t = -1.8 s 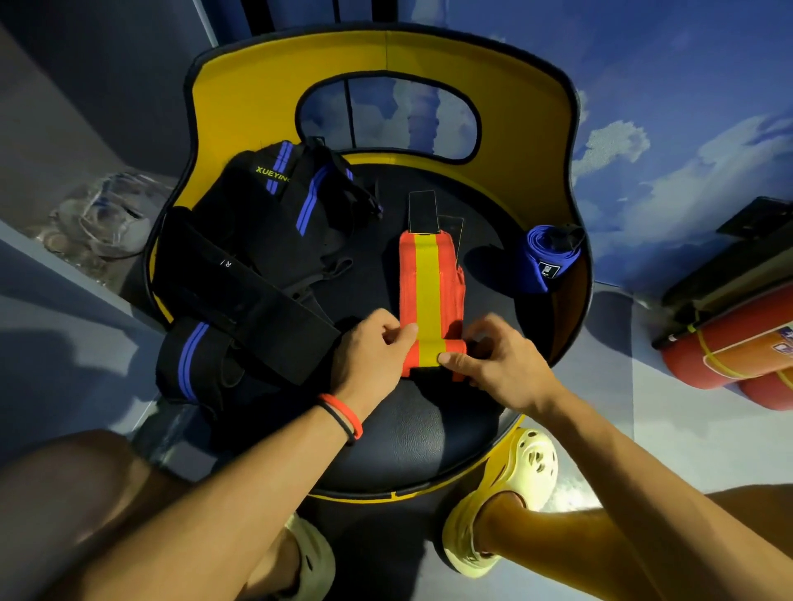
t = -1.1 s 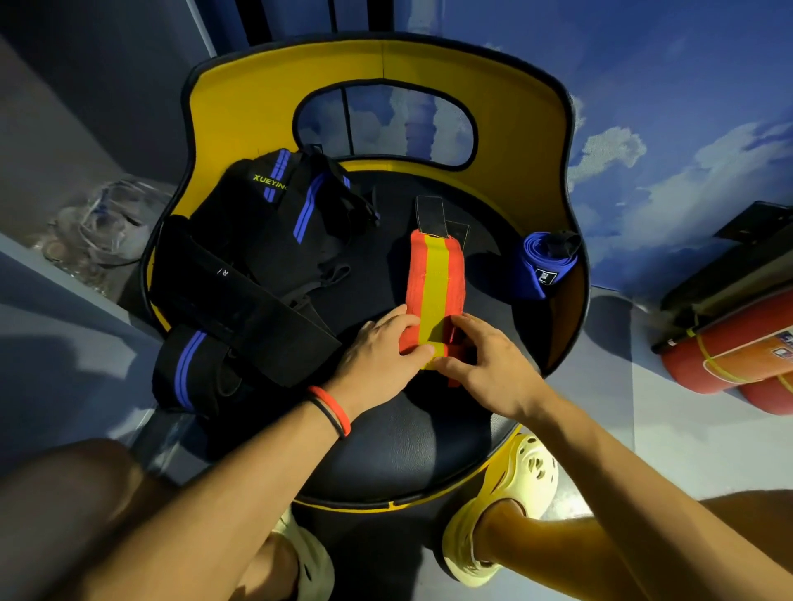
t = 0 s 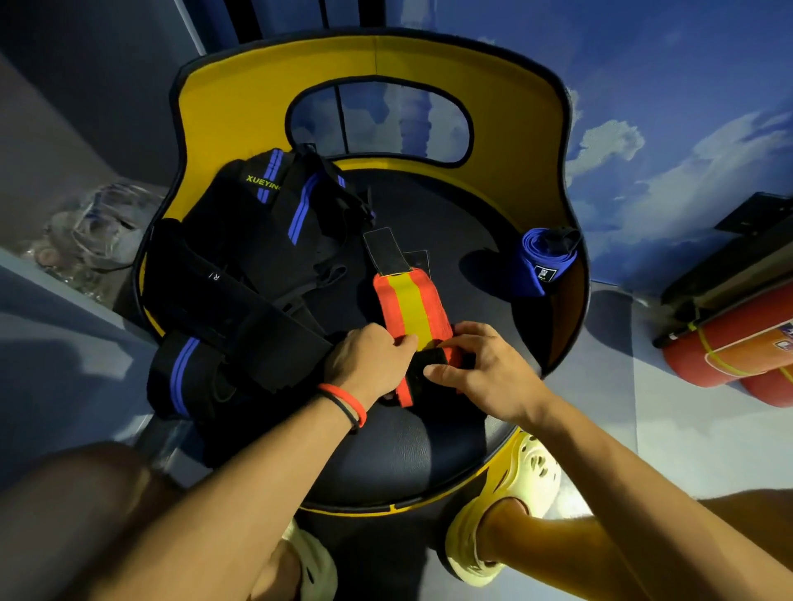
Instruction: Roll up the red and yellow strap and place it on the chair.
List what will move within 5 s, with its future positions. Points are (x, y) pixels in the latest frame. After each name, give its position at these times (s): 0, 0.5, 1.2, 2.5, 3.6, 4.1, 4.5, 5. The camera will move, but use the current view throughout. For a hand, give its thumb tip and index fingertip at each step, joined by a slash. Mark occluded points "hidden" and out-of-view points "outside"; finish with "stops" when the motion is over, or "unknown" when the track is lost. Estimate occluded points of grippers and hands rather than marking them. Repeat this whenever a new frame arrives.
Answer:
red and yellow strap: (413, 322) (420, 319) (435, 303) (430, 339) (428, 339) (436, 345) (433, 341) (434, 337)
left hand: (414, 334)/(387, 366) (399, 315)/(406, 296) (426, 345)/(424, 320) (414, 311)/(401, 320) (422, 328)/(414, 331) (418, 302)/(400, 360) (428, 357)/(416, 314) (432, 370)/(415, 312)
right hand: (428, 368)/(436, 347) (428, 367)/(433, 349) (439, 318)/(454, 339) (447, 338)/(443, 313) (434, 319)/(465, 356) (432, 313)/(452, 319) (423, 304)/(456, 330) (437, 378)/(439, 316)

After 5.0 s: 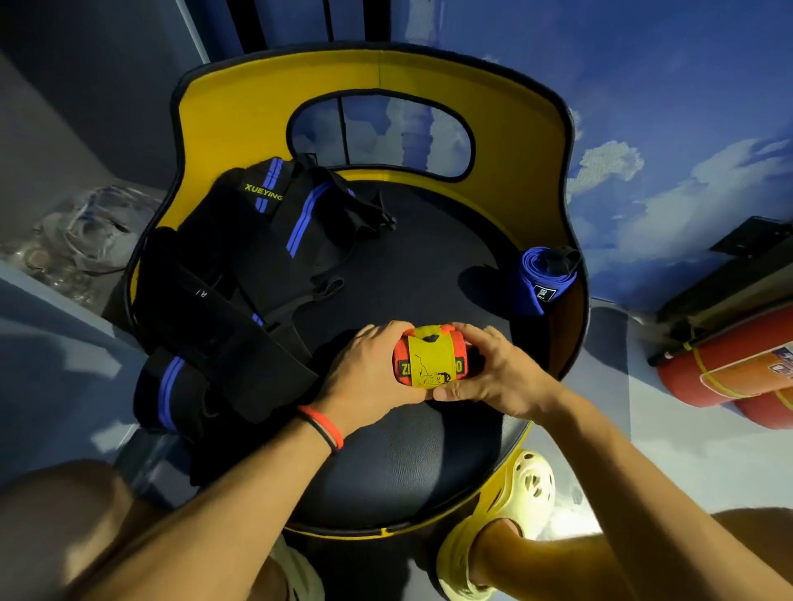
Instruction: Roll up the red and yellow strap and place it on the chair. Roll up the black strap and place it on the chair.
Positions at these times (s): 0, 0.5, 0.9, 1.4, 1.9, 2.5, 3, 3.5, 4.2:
red and yellow strap: (431, 356) (427, 335) (430, 343) (430, 332) (459, 321) (527, 342) (522, 333) (538, 333) (538, 333)
black strap with yellow label: (235, 344) (235, 344) (235, 344) (235, 344) (235, 344) (235, 344) (235, 344) (235, 344) (250, 357)
left hand: (428, 388)/(413, 328) (427, 373)/(404, 306) (440, 387)/(421, 317) (437, 366)/(421, 299) (464, 357)/(451, 289) (479, 371)/(476, 321) (471, 355)/(473, 330) (308, 296)/(309, 291) (232, 319)/(242, 303)
right hand: (433, 397)/(437, 333) (437, 382)/(429, 310) (428, 384)/(433, 324) (430, 362)/(428, 301) (455, 341)/(458, 294) (519, 335)/(520, 308) (492, 342)/(501, 291) (381, 313)/(389, 304) (302, 265)/(300, 266)

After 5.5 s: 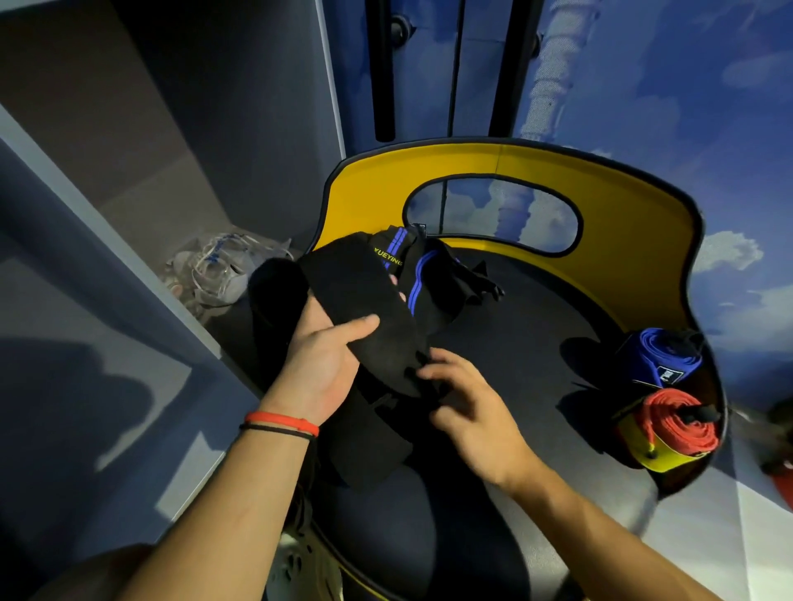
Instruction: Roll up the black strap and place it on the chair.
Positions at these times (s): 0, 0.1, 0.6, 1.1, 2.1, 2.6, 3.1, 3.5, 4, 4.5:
black strap with yellow label: (359, 310) (395, 298) (455, 355) (526, 397) (503, 401) (538, 367) (531, 364) (514, 411) stops
black strap with white label: (311, 342) (311, 342) (311, 342) (311, 342) (311, 342) (311, 342) (311, 342) (311, 342) (311, 342) (409, 357)
black strap with blue stripes: (419, 283) (419, 283) (419, 283) (419, 283) (419, 283) (419, 283) (419, 283) (419, 283) (419, 283) (329, 373)
left hand: (380, 321)/(368, 269) (402, 326)/(405, 278) (432, 406)/(467, 406) (449, 374)/(469, 381) (487, 330)/(450, 327) (518, 297)/(513, 288) (479, 330)/(484, 316) (474, 410)/(492, 405) (455, 409)/(455, 418) (314, 396)/(318, 398)
right hand: (432, 412)/(418, 377) (449, 375)/(461, 362) (461, 395)/(464, 363) (549, 397)/(492, 402) (467, 466)/(488, 411) (486, 410)/(516, 395) (484, 402)/(508, 394) (518, 416)/(510, 408) (465, 398)/(456, 400) (415, 359)/(411, 356)

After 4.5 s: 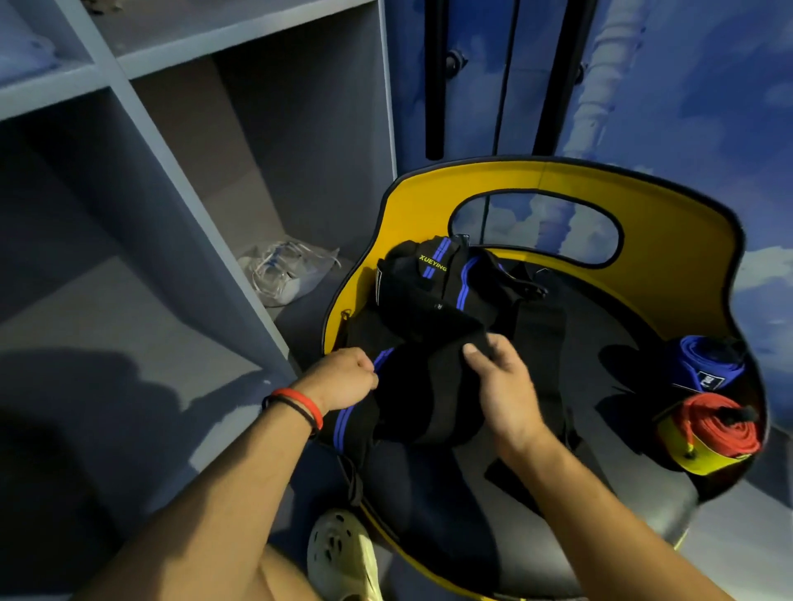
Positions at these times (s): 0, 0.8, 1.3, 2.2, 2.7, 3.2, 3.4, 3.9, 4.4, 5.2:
black strap with yellow label: hidden hidden (376, 310) (367, 335) (363, 332) (379, 332) (369, 335) (378, 355) (443, 295) (618, 376)
black strap with white label: (452, 353) (511, 366) (494, 350) (538, 340) stops
black strap with blue stripes: (384, 359) (454, 345) (425, 348) (457, 338) (503, 350) (460, 328) (460, 328) (460, 328) (460, 328) (452, 313)
black strap with white label: (403, 297) (403, 297) (403, 297) (403, 297) (403, 297) (420, 341) (421, 345) (499, 349) (459, 344) (392, 334)
left hand: (368, 381)/(372, 383) (450, 368)/(452, 363) (379, 351)/(380, 325) (417, 327)/(380, 331) (354, 345)/(345, 337) (397, 355)/(394, 349) (369, 347)/(358, 335) (379, 359)/(375, 346) (451, 338)/(465, 320) (568, 374)/(586, 359)
right hand: (461, 351)/(458, 348) (521, 401)/(524, 395) (465, 409)/(492, 376) (476, 356)/(472, 361) (546, 367)/(528, 369) (394, 377)/(399, 350) (431, 365)/(432, 351) (540, 383)/(522, 375) (457, 313)/(468, 306) (632, 312)/(608, 332)

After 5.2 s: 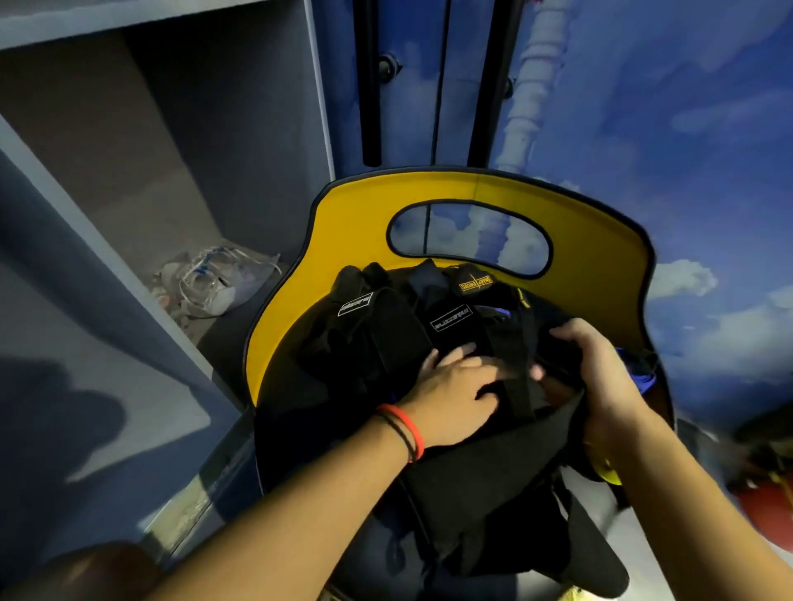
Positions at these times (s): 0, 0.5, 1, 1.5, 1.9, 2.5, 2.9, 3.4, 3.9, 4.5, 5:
black strap with yellow label: (520, 372) (520, 372) (520, 372) (520, 372) (520, 372) (520, 372) (520, 372) (520, 372) (520, 372) (508, 328) (494, 355)
black strap with yellow label: (539, 397) (500, 393) (492, 383) (475, 364) (511, 378) (451, 391) (451, 375) (478, 381) (564, 426) (518, 441) (534, 421)
black strap with white label: (465, 347) (400, 377) (387, 374) (373, 360) (371, 346) (375, 318) (380, 309) (368, 324) stops
black strap with blue stripes: (366, 339) (373, 328) (358, 315) (354, 291) (351, 275) (364, 273) (375, 273) (390, 275) (416, 274) stops
left hand: (496, 392)/(514, 375) (425, 400)/(435, 361) (413, 356)/(419, 325) (414, 351)/(413, 291) (403, 337)/(391, 298) (414, 322)/(420, 306) (435, 308)/(421, 315) (393, 273)/(374, 289) (380, 498)/(389, 470) (498, 339)/(476, 341) (493, 335)/(495, 317)
right hand: (552, 330)/(530, 351) (513, 402)/(507, 394) (516, 359)/(487, 362) (479, 371)/(463, 359) (537, 397)/(502, 364) (466, 413)/(448, 367) (432, 317)/(457, 325) (496, 299)/(478, 304) (561, 342)/(538, 337) (531, 366)/(508, 367) (544, 353)/(538, 339)

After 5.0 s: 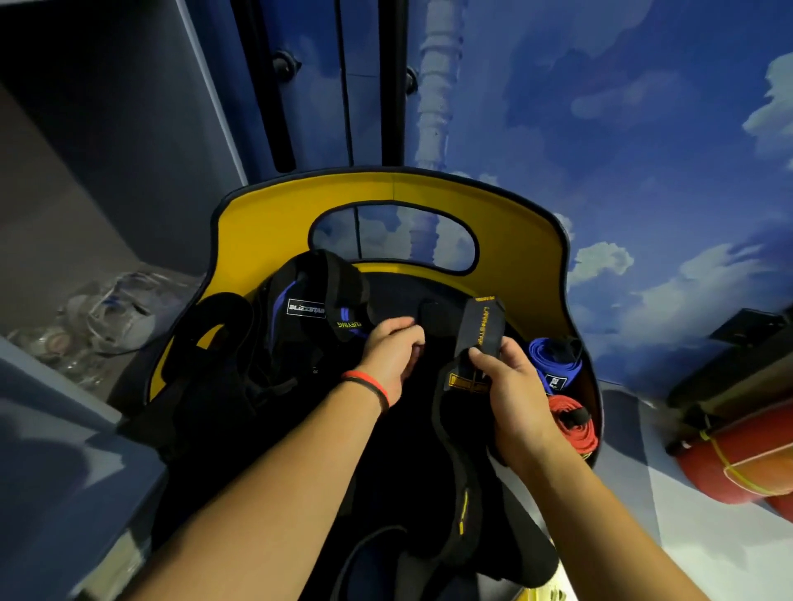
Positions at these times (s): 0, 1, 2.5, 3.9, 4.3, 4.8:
black strap with yellow label: (428, 359) (372, 379) (371, 388) (421, 401) (409, 411) (425, 445)
black strap with yellow label: (465, 427) (445, 413) (389, 396) (424, 417) (413, 428) (428, 457)
left hand: (422, 340)/(424, 320) (390, 335)/(362, 328) (365, 288)/(388, 276) (418, 313)/(394, 298) (383, 276)/(381, 269) (414, 330)/(401, 336)
right hand: (469, 355)/(463, 341) (430, 315)/(423, 313) (412, 261)/(411, 228) (437, 296)/(425, 319) (414, 351)/(405, 344) (423, 376)/(424, 394)

